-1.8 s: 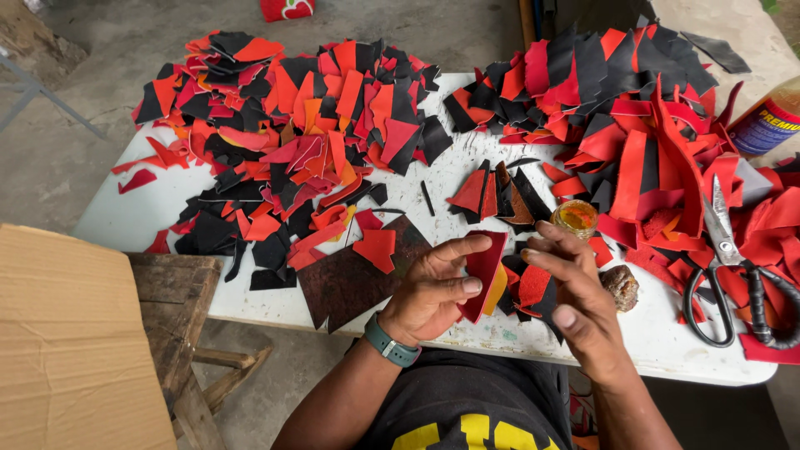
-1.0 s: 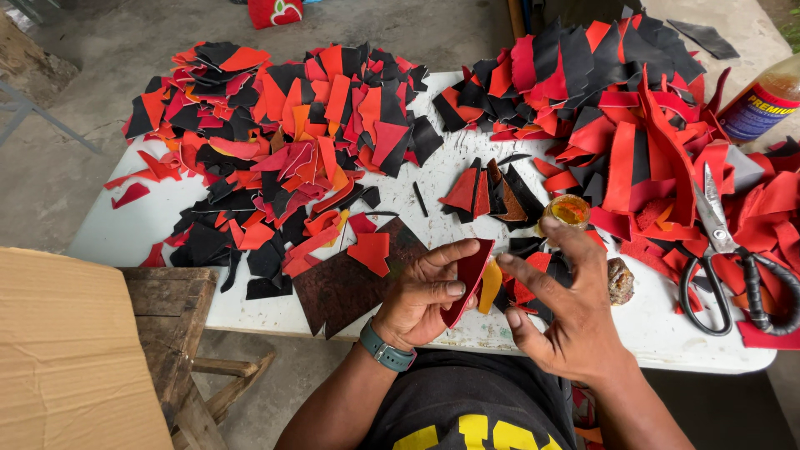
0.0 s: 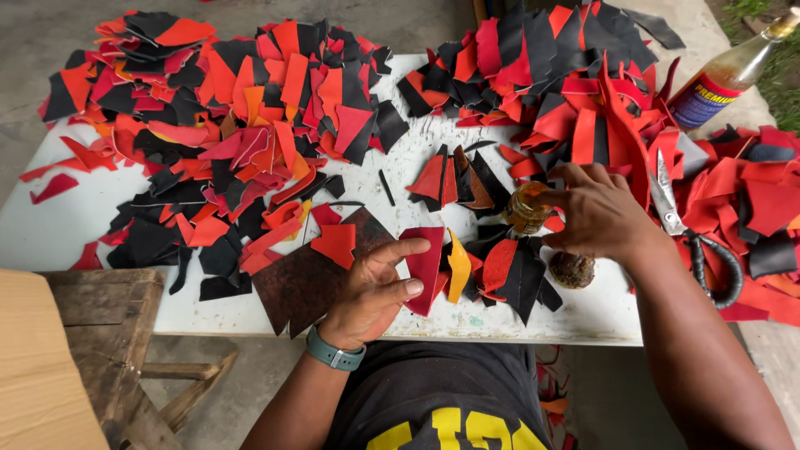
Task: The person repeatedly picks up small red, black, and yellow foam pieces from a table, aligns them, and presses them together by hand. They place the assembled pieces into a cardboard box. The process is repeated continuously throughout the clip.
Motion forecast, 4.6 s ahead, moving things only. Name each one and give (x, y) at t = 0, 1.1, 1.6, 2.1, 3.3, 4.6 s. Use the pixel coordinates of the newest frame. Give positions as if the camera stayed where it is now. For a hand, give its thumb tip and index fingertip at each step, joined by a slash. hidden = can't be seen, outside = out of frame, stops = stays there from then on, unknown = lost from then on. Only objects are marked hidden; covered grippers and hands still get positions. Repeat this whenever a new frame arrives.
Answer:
dark red foam piece: (422, 266) (445, 257) (443, 247) (440, 240) (400, 182) (423, 185)
left hand: (420, 287)/(426, 250) (434, 276)/(447, 233) (431, 273)/(445, 225) (431, 275)/(442, 221) (391, 189)/(394, 179) (350, 226)/(333, 225)
right hand: (550, 247)/(532, 196) (495, 330)/(471, 250) (479, 338)/(456, 275) (475, 328)/(453, 294) (572, 268)/(603, 216) (564, 232)/(542, 194)

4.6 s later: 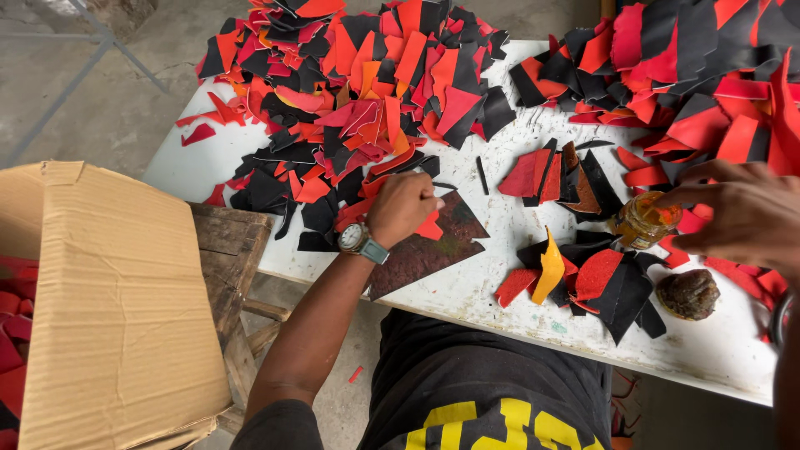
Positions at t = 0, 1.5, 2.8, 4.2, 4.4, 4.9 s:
notched bright red foam piece: (426, 224) (549, 252) (537, 258) (527, 237) (536, 245) (536, 241)
left hand: (441, 205)/(424, 201) (544, 271)/(544, 249) (521, 276)/(543, 237) (516, 254)/(526, 224) (518, 265)/(534, 228) (519, 272)/(537, 220)
right hand: (678, 252)/(659, 205) (578, 249)/(633, 178) (577, 299)/(589, 243) (555, 359)/(561, 288) (539, 334)/(548, 278) (552, 355)/(550, 301)

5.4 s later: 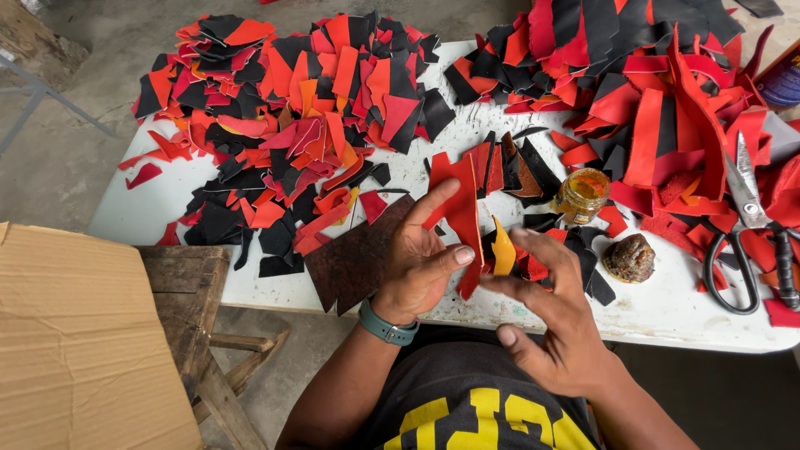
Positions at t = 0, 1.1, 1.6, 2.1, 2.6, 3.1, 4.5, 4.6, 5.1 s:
notched bright red foam piece: (458, 212) (480, 236) (493, 241) (472, 242) (479, 248) (435, 215) (436, 204) (446, 177) (457, 169)
left hand: (467, 257)/(458, 184) (467, 288)/(481, 216) (489, 289)/(500, 233) (464, 281)/(475, 226) (465, 284)/(478, 234) (435, 234)/(419, 185) (437, 216)/(434, 204) (434, 193)/(437, 179) (420, 164)/(449, 159)
right hand: (500, 329)/(491, 276) (503, 308)/(501, 258) (536, 270)/(570, 188) (524, 324)/(526, 259) (523, 289)/(542, 216) (641, 258)/(715, 206) (621, 259)/(695, 210) (622, 256)/(694, 209) (626, 262)/(689, 218)

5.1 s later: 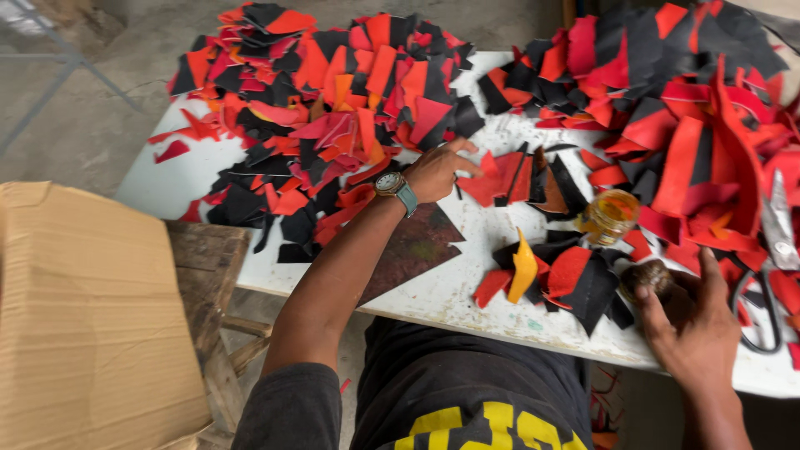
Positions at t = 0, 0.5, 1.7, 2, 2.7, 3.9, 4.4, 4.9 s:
narrow red foam strip: (346, 211) (346, 211) (346, 211) (382, 211) (484, 211) (529, 246) (409, 241) (399, 247)
left hand: (446, 174)/(475, 172) (329, 158)/(331, 146) (378, 163)/(378, 160) (384, 225)/(386, 198) (481, 234)/(483, 215) (482, 266)/(476, 226) (422, 273)/(417, 250) (416, 265)/(399, 248)
right hand: (645, 293)/(713, 256) (669, 278)/(700, 251) (582, 251)/(625, 204) (537, 249)/(576, 191) (488, 231)/(519, 165) (559, 235)/(578, 180) (412, 215)/(391, 180) (390, 228)/(372, 192)

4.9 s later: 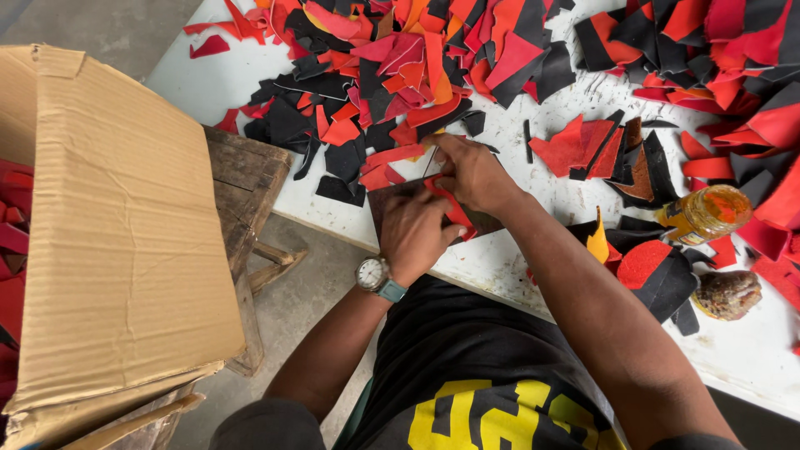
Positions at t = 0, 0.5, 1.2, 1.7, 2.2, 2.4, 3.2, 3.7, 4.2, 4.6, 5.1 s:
dark brown mottled sheet: (431, 215) (431, 215) (431, 215) (431, 215) (431, 215) (431, 215) (431, 215) (431, 215) (431, 215) (431, 215) (450, 217)
left hand: (462, 231)/(447, 209) (459, 223)/(437, 177) (457, 190)/(449, 172) (444, 185)/(428, 160) (458, 174)/(449, 167) (439, 178)/(430, 163) (451, 190)/(434, 161) (447, 190)/(434, 174) (444, 197)/(435, 167) (432, 186)/(419, 172) (447, 194)/(446, 171)
right hand: (441, 185)/(430, 141) (475, 226)/(479, 159) (472, 230)/(482, 165) (471, 229)/(485, 160) (471, 229)/(485, 161) (469, 228)/(485, 160) (468, 228)/(486, 158) (470, 233)/(485, 165) (472, 235)/(487, 166) (473, 236)/(497, 162) (474, 240)/(499, 165)

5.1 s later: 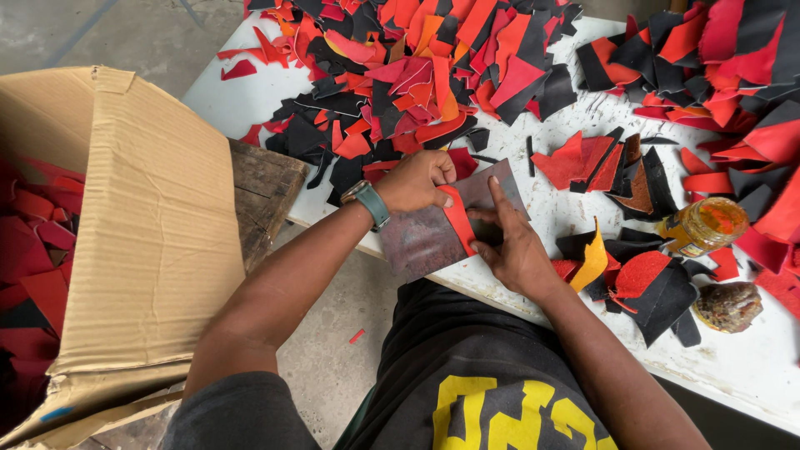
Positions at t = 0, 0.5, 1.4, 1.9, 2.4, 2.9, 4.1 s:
narrow red foam strip: (458, 219) (463, 214) (458, 202) (473, 189) (570, 231) (581, 259) (561, 268)
dark brown mottled sheet: (446, 224) (448, 224) (509, 202) stops
left hand: (449, 205)/(448, 183) (460, 196)/(458, 179) (455, 193)/(444, 184) (475, 171)/(478, 155) (558, 232)/(586, 187) (569, 244)/(588, 219) (572, 232)/(586, 221)
right hand: (474, 249)/(497, 177) (475, 248)/(506, 174) (723, 268)/(743, 212) (718, 271)/(712, 221) (685, 330)/(713, 246) (615, 232)/(649, 190) (618, 309)/(621, 256)

